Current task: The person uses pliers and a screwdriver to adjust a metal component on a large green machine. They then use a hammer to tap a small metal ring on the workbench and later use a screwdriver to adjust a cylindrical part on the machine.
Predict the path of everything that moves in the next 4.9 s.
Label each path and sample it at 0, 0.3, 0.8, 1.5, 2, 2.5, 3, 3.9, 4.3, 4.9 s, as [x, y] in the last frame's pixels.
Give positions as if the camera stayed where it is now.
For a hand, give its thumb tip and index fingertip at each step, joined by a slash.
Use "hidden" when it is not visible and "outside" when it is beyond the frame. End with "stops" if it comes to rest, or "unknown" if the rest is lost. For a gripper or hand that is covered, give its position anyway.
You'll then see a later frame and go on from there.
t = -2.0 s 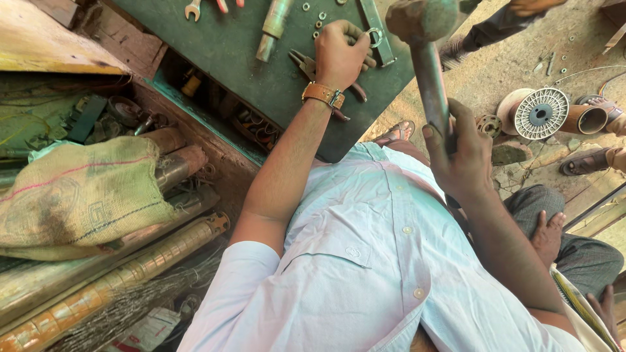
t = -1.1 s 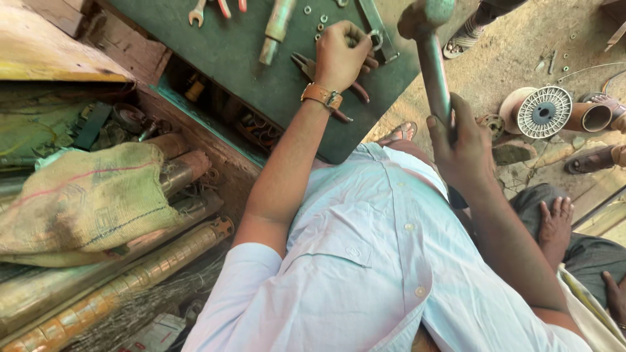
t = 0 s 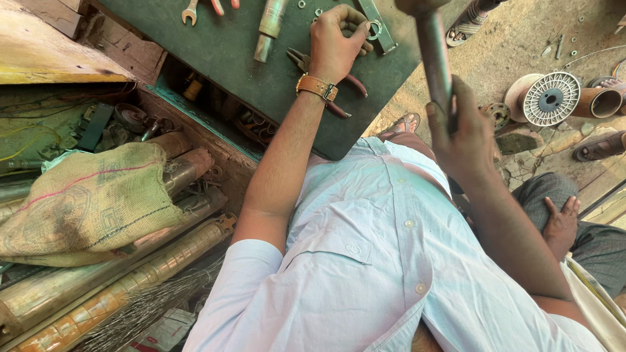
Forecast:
metal-handled hammer: [435, 57] [423, 61] [427, 69] [428, 63] [416, 71] [417, 67] [411, 68] [421, 71] stops
small metal ring: [374, 29] [372, 29] [373, 31] [375, 30] [366, 33] [370, 30] [372, 31] [375, 30] [373, 16] [365, 17]
left hand: [368, 21]/[365, 25] [366, 21]/[365, 23] [369, 29]/[367, 25] [369, 27]/[367, 26] [365, 29]/[364, 21] [367, 26]/[364, 23] [369, 22]/[355, 25] [370, 32]/[360, 19] [368, 21]/[372, 2] [365, 11]/[364, 3]
right hand: [430, 107]/[447, 78] [423, 110]/[440, 85] [425, 117]/[444, 88] [426, 113]/[444, 83] [417, 117]/[434, 90] [417, 115]/[435, 86] [416, 117]/[431, 86] [419, 114]/[437, 85] [419, 113]/[436, 87] [415, 115]/[434, 89]

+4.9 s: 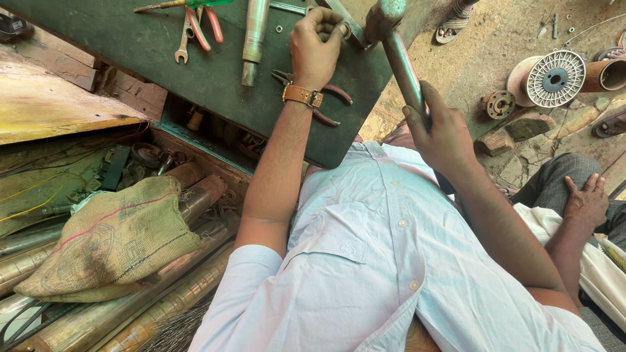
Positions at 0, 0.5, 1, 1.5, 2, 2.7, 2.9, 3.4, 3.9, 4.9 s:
small metal ring: [344, 29] [344, 29] [353, 34] [357, 33] [358, 33] [360, 33] [360, 34] [358, 34] [358, 36] [352, 28]
left hand: [343, 23]/[342, 17] [346, 23]/[344, 26] [348, 32]/[346, 47] [352, 32]/[350, 45] [353, 31]/[352, 44] [354, 33]/[352, 46] [354, 33]/[351, 44] [351, 34]/[350, 46] [353, 34]/[351, 45] [344, 36]/[348, 36]
right hand: [405, 112]/[420, 85] [403, 112]/[419, 85] [407, 109]/[419, 79] [406, 106]/[419, 71] [406, 101]/[416, 67] [415, 102]/[427, 65] [415, 99]/[425, 62] [417, 99]/[425, 64] [413, 102]/[421, 66] [413, 98]/[429, 62]

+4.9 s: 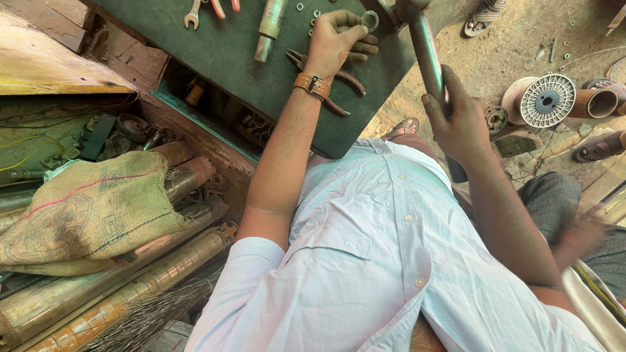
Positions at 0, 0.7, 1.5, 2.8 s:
metal-handled hammer: [427, 59] [424, 50] [364, 7] [335, 53]
small metal ring: [370, 20] [337, 6] [261, 51] [303, 25]
left hand: [362, 26]/[365, 27] [338, 11]/[335, 16] [260, 55]/[251, 49] [289, 15]/outside
right hand: [425, 98]/[445, 64] [424, 100]/[444, 62] [334, 38]/outside [483, 135]/[492, 121]

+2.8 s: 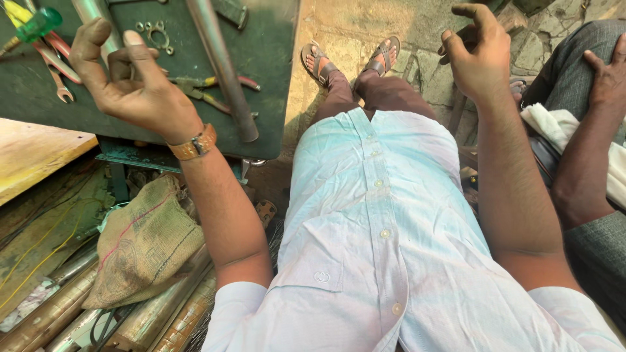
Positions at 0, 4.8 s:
left hand: [135, 36]/[108, 25] outside
right hand: [448, 36]/[455, 12] [480, 65]/outside

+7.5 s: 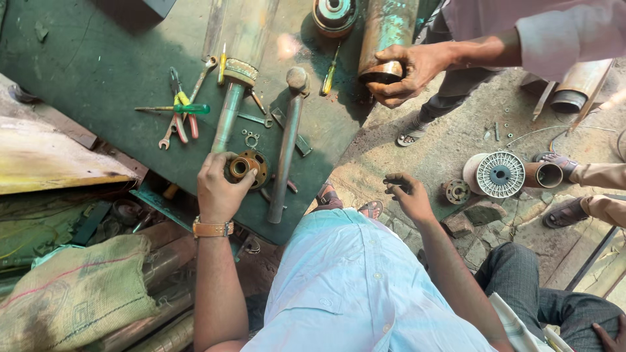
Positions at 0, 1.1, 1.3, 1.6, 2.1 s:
rusty orange flanged housing: [246, 169] [231, 192] [232, 193] [225, 196] hidden
green-handled screwdriver: [176, 109] [176, 109] [176, 109] [180, 113] [446, 190]
left hand: [253, 170]/[235, 157] [238, 204]/[220, 184] [239, 205]/[224, 183] [241, 200]/[215, 174] [368, 105]/[398, 75]
right hand: [392, 187]/[387, 179] [229, 122]/[217, 105] [205, 116]/[198, 96] [219, 118]/[217, 110] [425, 213]/[428, 197]

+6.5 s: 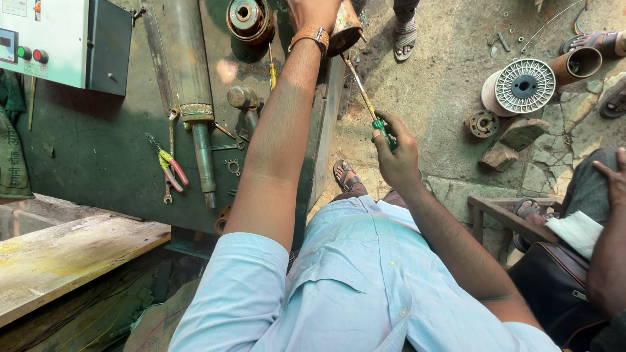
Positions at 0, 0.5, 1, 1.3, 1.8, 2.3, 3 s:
green-handled screwdriver: [372, 112] [371, 110] [378, 83] [361, 98] [374, 110] [375, 117] [372, 106]
rusty cylindrical motor casing: hidden hidden [329, 8] outside [335, 1] [344, 15] outside
right hand: [376, 131]/[378, 113] [375, 128]/[376, 109] [411, 81]/[408, 82] [364, 120]/[367, 96] [381, 137]/[381, 111] [378, 136]/[379, 116] [379, 125]/[378, 107]

